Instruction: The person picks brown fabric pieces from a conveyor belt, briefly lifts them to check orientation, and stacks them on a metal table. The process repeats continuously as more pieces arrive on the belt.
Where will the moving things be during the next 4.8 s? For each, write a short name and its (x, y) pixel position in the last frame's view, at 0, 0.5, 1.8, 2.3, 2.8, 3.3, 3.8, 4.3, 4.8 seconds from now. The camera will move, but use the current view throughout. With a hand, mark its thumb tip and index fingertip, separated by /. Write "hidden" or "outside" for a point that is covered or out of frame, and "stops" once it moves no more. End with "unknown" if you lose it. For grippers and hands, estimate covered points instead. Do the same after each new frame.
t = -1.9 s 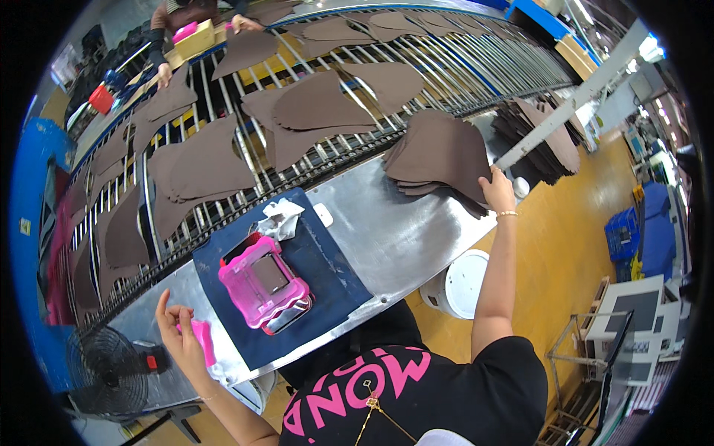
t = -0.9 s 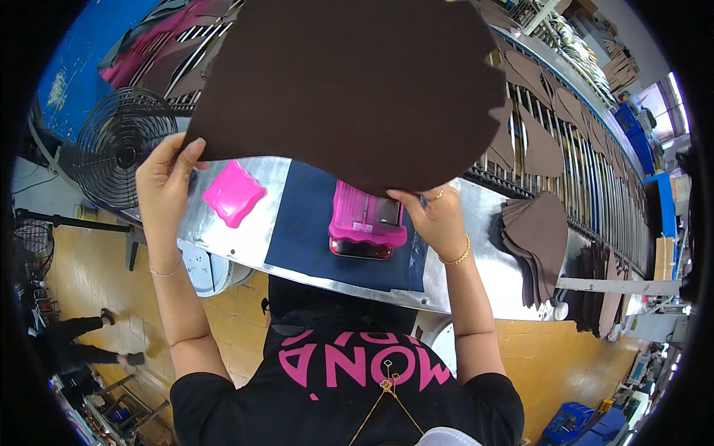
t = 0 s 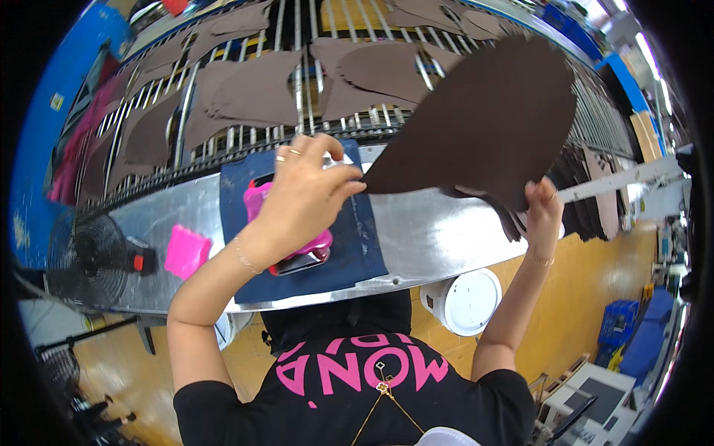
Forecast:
brown fabric piece: (491, 123) (501, 64) (466, 86) stops
brown fabric piece: (502, 164) (502, 164) (499, 161) (506, 160) (344, 53) (216, 113) (290, 186) (471, 163) (490, 147)
left hand: (355, 190)/(352, 179) (218, 172)/(206, 146) (194, 192)/(176, 166) (189, 214)/(168, 187) (230, 190)/(218, 156) (117, 232)/(123, 225) (201, 225)/(204, 223) (320, 212)/(315, 205) (421, 81)/(419, 76)
right hand: (529, 185)/(526, 180) (542, 99)/(543, 96) (516, 195)/(533, 200) (540, 191)/(542, 184) (467, 141)/(464, 118) (295, 196)/(300, 175) (378, 197)/(361, 192) (496, 212)/(498, 209) (526, 196)/(526, 196)

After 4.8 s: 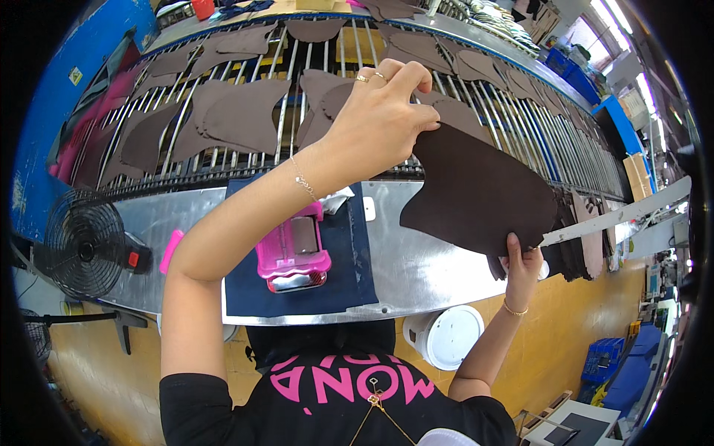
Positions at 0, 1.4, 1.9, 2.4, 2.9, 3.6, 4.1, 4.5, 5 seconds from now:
brown fabric piece: (482, 190) (440, 108) stops
brown fabric piece: (497, 206) (497, 206) (487, 202) (492, 149) (268, 120) (366, 202) (488, 210) (467, 151) (421, 115)
left hand: (427, 127)/(426, 122) (178, 201)/(163, 176) (193, 210)/(179, 182) (237, 209)/(222, 174) (154, 183)/(159, 176) (238, 220)/(236, 216) (368, 200)/(362, 193) (457, 96)/(469, 93) (252, 87)/(244, 48)
right hand: (512, 236)/(513, 236) (492, 172)/(490, 170) (509, 239)/(527, 243) (540, 204)/(538, 197) (326, 212)/(332, 189) (392, 245)/(395, 239) (489, 265)/(492, 267) (497, 185)/(517, 165) (418, 148)/(430, 138)

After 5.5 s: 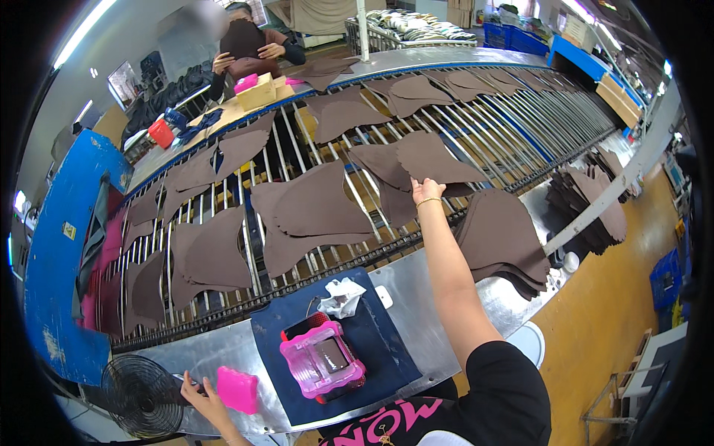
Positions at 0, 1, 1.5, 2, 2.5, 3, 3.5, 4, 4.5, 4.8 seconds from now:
brown fabric piece: (432, 159) (404, 171) stops
brown fabric piece: (500, 232) (495, 228) (483, 201) (246, 300) (236, 308) (363, 297) (457, 259) (487, 130) (467, 147) (464, 150)
left hand: (205, 380)/(187, 372) (230, 359)/(219, 351) (215, 362)/(202, 353) (187, 366)/(184, 353) (180, 383)/(176, 375) (273, 360)/(269, 354) (361, 325)/(354, 314) (264, 335)/(253, 318) (236, 349)/(225, 337) (241, 350)/(229, 337)
right hand: (424, 176)/(438, 172) (522, 254)/(541, 248) (542, 227)/(538, 220) (338, 316)/(333, 290) (328, 336)/(325, 326) (420, 311)/(420, 308) (521, 274)/(519, 268) (500, 162)/(501, 156) (483, 159)/(491, 157) (510, 190)/(514, 183)

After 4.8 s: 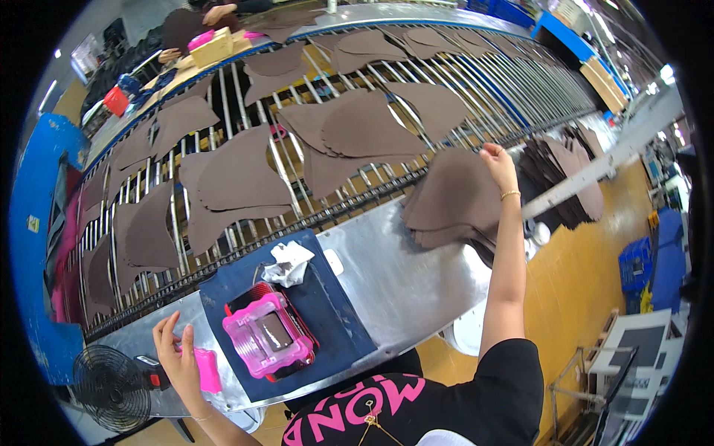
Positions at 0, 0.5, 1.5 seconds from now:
brown fabric piece: (457, 192) (460, 195) (183, 255)
left hand: (189, 328)/(177, 314) (190, 342)/(178, 328) (147, 358)/(147, 347)
right hand: (480, 152)/(484, 145) (486, 210)/(507, 196) (288, 306)/(281, 279)

